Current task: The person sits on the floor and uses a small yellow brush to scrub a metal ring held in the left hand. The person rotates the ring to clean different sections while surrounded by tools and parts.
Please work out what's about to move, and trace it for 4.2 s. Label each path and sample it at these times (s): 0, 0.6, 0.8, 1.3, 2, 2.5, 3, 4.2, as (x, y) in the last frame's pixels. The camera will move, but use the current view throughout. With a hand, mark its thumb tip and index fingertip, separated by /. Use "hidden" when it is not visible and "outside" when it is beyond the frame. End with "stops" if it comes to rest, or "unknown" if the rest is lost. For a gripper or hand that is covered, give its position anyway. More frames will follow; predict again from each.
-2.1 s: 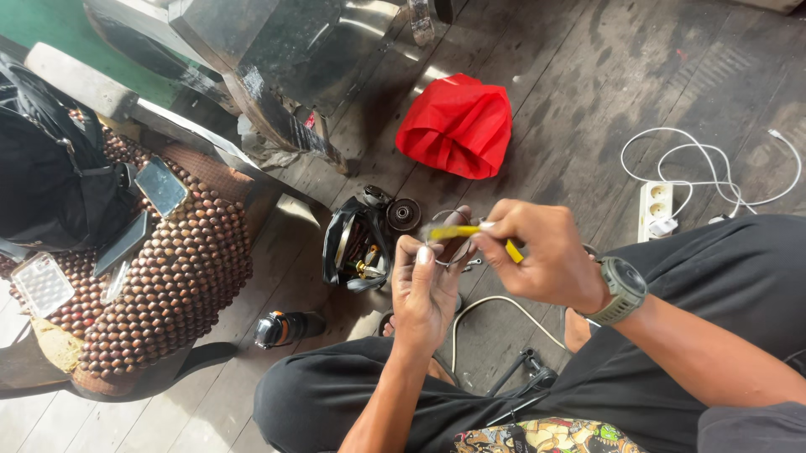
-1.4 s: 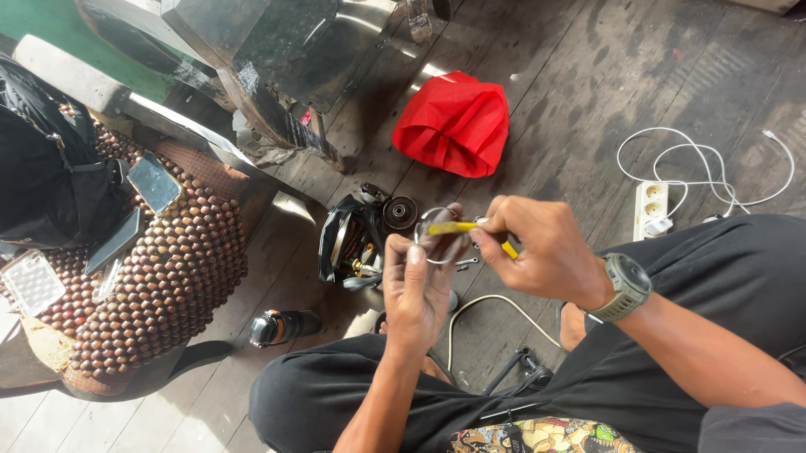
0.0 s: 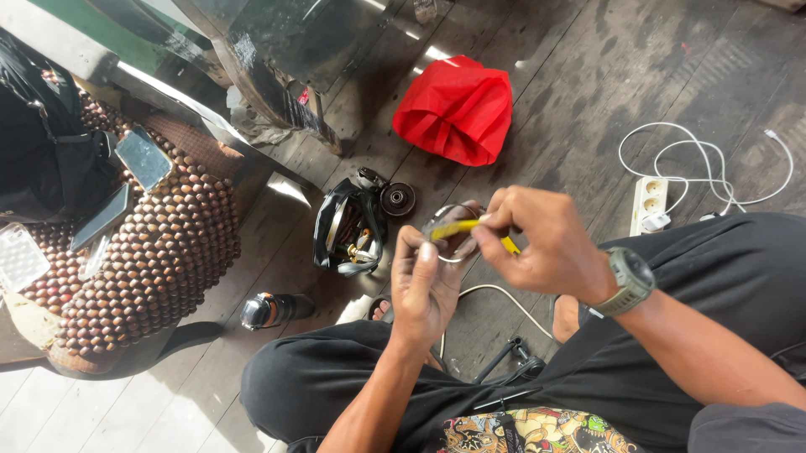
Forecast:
small yellow brush: (466, 225) (467, 232) (473, 230) (476, 210) (482, 202) (476, 208) (472, 214) (467, 222)
left hand: (428, 246)/(430, 249) (431, 248)/(435, 252) (435, 246)/(436, 250) (437, 252)/(440, 253) (436, 249)/(432, 256) (442, 249)/(437, 255) (445, 247)/(442, 252) (449, 251)/(442, 257)
right hand: (475, 227)/(490, 226) (478, 231)/(496, 234) (485, 231)/(501, 234) (492, 209)/(505, 216) (493, 205)/(511, 214) (490, 209)/(506, 221) (486, 214)/(503, 225) (482, 223)/(496, 235)

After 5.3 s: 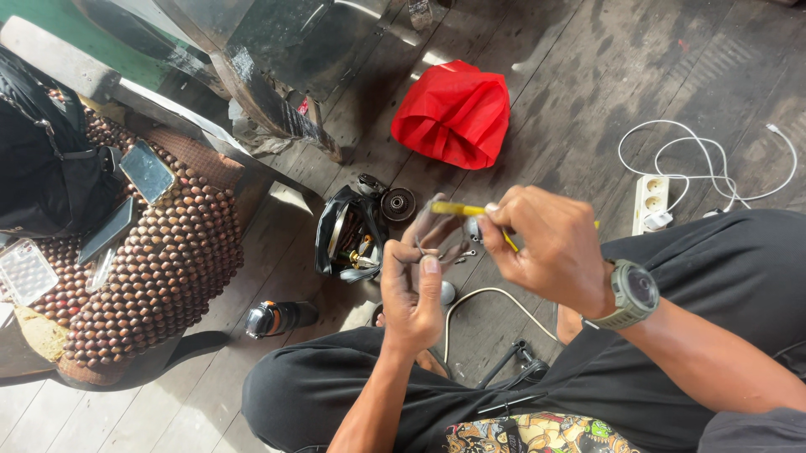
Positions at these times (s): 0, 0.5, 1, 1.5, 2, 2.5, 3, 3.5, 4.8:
small yellow brush: (470, 210) (475, 219) (457, 251) (457, 258) (460, 248) (454, 250) (446, 257) (444, 257) (439, 269)
thin metal ring: (442, 232) (411, 246) (408, 269) (407, 272) (410, 270) (407, 262) (398, 262) stops
left hand: (432, 259)/(430, 261) (377, 254)/(401, 208) (371, 239)/(415, 240) (400, 241)/(420, 247) (393, 238)/(416, 244) (374, 238)/(408, 236) (363, 243)/(392, 237) (355, 246)/(384, 237) (357, 253)/(389, 241)
right hand: (484, 216)/(498, 227) (492, 219)/(505, 219) (471, 248)/(483, 251) (470, 256)/(488, 261) (475, 245)/(491, 249) (468, 250)/(486, 255) (458, 260)/(477, 266) (458, 258)/(473, 263) (450, 272)/(458, 274)

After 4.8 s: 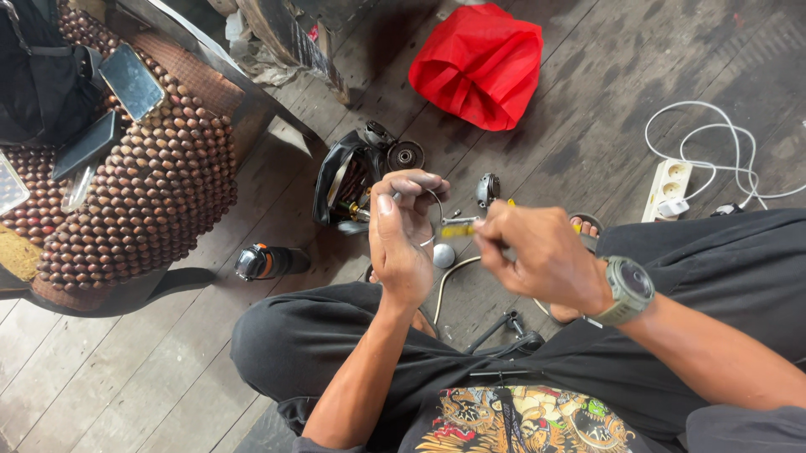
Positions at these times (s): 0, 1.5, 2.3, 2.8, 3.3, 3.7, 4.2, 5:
small yellow brush: (465, 230) (463, 241) (482, 219) (464, 235) (471, 233) (466, 239) (464, 238) (472, 233)
left hand: (379, 203)/(415, 193) (377, 214)/(415, 202) (385, 213)/(424, 189) (382, 213)/(422, 206) (384, 209)/(422, 206) (386, 210)/(421, 211) (375, 208)/(408, 207) (386, 220)/(422, 219)
right hand: (477, 235)/(485, 238) (474, 245)/(486, 250) (495, 223)/(499, 221) (474, 240)/(487, 243) (480, 240)/(495, 245) (474, 242)/(486, 247) (475, 245)/(489, 248) (484, 238)/(496, 243)

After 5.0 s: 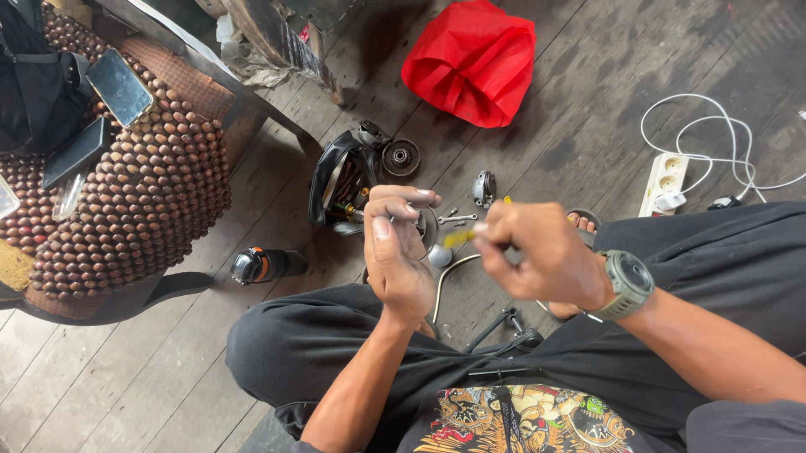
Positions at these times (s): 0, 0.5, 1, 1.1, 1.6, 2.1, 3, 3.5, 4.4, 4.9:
small yellow brush: (466, 235) (484, 196) (473, 214) (473, 212) (466, 233) (461, 236) (489, 217) (485, 220) (453, 254) (451, 258)
thin metal ring: (413, 232) (406, 228) (422, 217) (421, 219) (417, 226) (407, 236) (436, 231) (429, 241) (431, 257) (437, 261)
left hand: (378, 225)/(415, 223) (360, 208)/(395, 204) (382, 196)/(420, 188) (382, 197)/(420, 189) (358, 199)/(418, 193) (352, 226)/(405, 222) (409, 225)/(441, 188) (379, 243)/(432, 222) (396, 297)/(452, 230) (431, 307)/(463, 241)
right hand: (478, 240)/(491, 245) (497, 201)/(505, 205) (482, 211)/(478, 208) (483, 210)/(483, 210) (476, 232)/(486, 235) (473, 237)/(483, 244) (485, 223)/(498, 211) (486, 227)/(489, 213) (466, 262)/(472, 262) (465, 266)/(477, 270)

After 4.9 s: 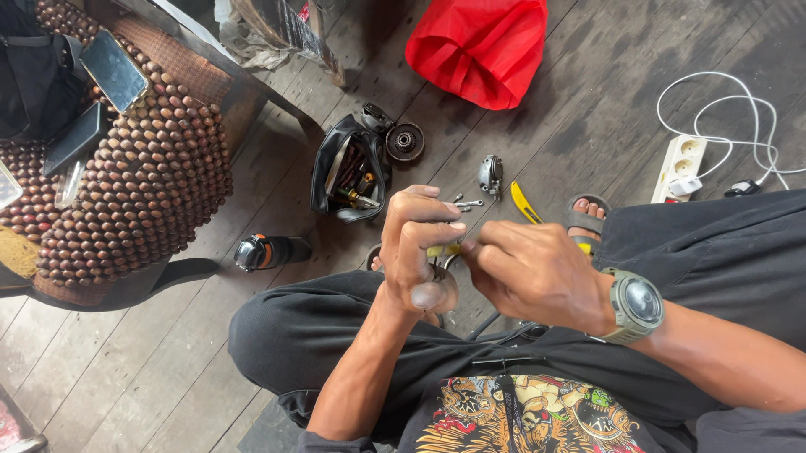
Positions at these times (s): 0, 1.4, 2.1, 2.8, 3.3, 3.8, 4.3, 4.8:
small yellow brush: (452, 249) (470, 223) (460, 246) (465, 238) (462, 238) (467, 221) (471, 218) (466, 232)
right hand: (466, 257)/(479, 262) (483, 233)/(489, 236) (471, 260)/(482, 266) (474, 253)/(486, 262) (473, 251)/(485, 259) (475, 232)/(479, 237) (477, 228)/(485, 235) (472, 244)/(483, 250)

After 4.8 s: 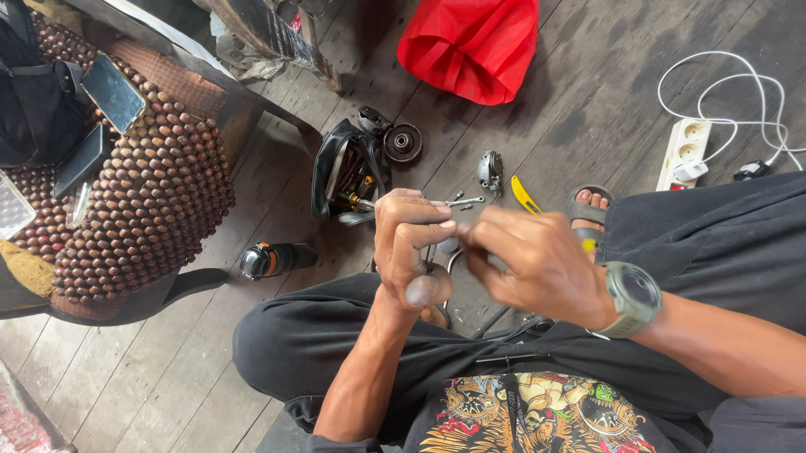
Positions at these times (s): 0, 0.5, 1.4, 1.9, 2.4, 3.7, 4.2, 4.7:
small yellow brush: (456, 235) (450, 242) (442, 222) (435, 212) (453, 187) (492, 174) stops
thin metal ring: (428, 252) (428, 250) (444, 233) (436, 230) (443, 228) (488, 208) (491, 218) (468, 208)
left hand: (414, 309)/(453, 232) (405, 307)/(454, 232) (393, 270)/(444, 202) (397, 256)/(430, 183) (482, 229)/(428, 167) (495, 248)/(433, 160) (500, 256)/(477, 184) (473, 233)/(455, 186)
right hand: (463, 247)/(473, 252) (461, 242)/(470, 251) (460, 228)/(466, 233) (468, 219)/(438, 200) (484, 198)/(454, 183) (505, 177)/(497, 177) (510, 186)/(499, 184) (505, 193)/(521, 183)

